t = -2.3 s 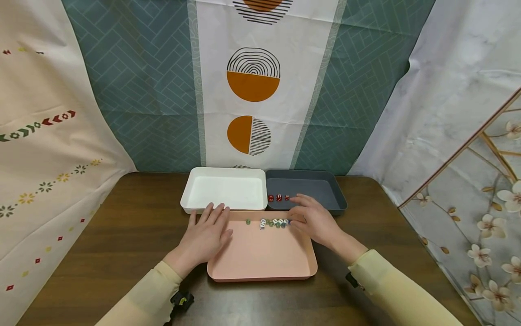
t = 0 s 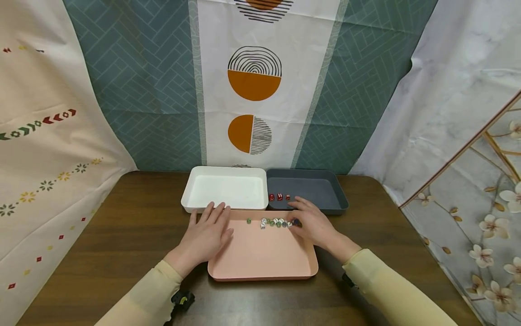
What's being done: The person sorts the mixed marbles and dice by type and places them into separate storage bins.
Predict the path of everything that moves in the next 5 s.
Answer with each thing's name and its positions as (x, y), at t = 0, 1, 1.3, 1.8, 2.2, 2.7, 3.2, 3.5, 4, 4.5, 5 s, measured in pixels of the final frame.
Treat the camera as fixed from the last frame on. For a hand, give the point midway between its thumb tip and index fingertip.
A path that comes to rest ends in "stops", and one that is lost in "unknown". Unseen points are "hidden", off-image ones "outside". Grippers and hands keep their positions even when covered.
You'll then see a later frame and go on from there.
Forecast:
small white die: (290, 224) (291, 218) (293, 215) (296, 210) (299, 206) (301, 204) (301, 200) (300, 198) (298, 196) stops
right hand: (287, 226) (289, 221) (291, 218) (294, 214) (297, 209) (300, 206) (300, 203) (298, 201) (296, 199) stops

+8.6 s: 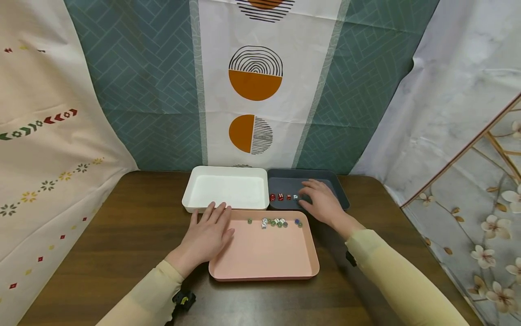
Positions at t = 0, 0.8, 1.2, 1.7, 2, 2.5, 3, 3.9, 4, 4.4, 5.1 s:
small white die: (264, 226) (264, 226) (264, 226) (264, 226) (264, 226) (264, 226) (264, 226) (265, 228) (265, 228) (267, 226) (274, 223)
right hand: (298, 199) (286, 209) (280, 215) (274, 220) (269, 223) (263, 224) (261, 226) (264, 231) (264, 231) (265, 229) (271, 224)

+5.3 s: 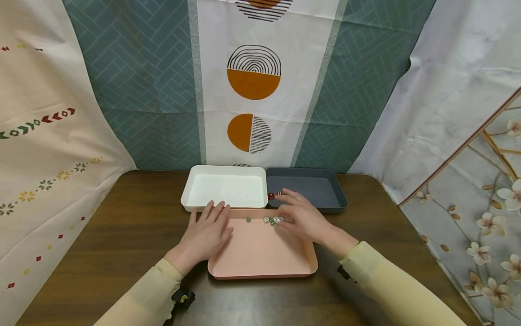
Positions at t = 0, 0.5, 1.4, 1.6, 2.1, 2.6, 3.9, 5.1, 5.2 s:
small white die: (277, 220) (289, 215) (300, 205) (301, 203) (300, 199) (299, 193) stops
right hand: (276, 222) (287, 217) (298, 207) (299, 206) (298, 202) (298, 195) stops

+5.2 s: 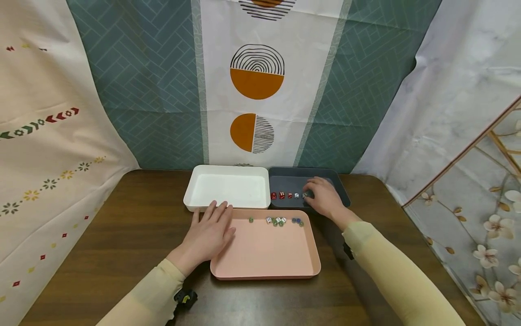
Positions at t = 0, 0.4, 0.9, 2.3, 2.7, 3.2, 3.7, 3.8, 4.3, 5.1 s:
right hand: (302, 195) (299, 199) (295, 207) (285, 222) (283, 222) (282, 224) (285, 225) (285, 226) (284, 226) (287, 222)

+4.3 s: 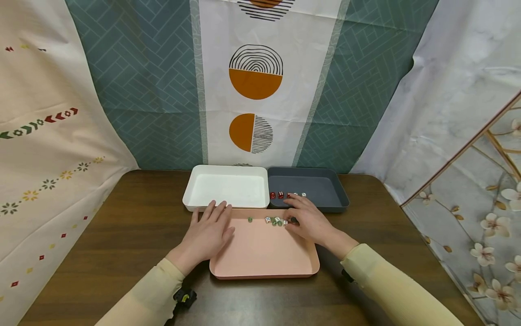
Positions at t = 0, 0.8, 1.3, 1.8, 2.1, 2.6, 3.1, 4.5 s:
small white die: (286, 223) (289, 220) (292, 214) (298, 208) (302, 204) (312, 198) stops
right hand: (283, 225) (286, 222) (290, 217) (296, 211) (301, 207) (311, 201) (313, 195) (311, 196)

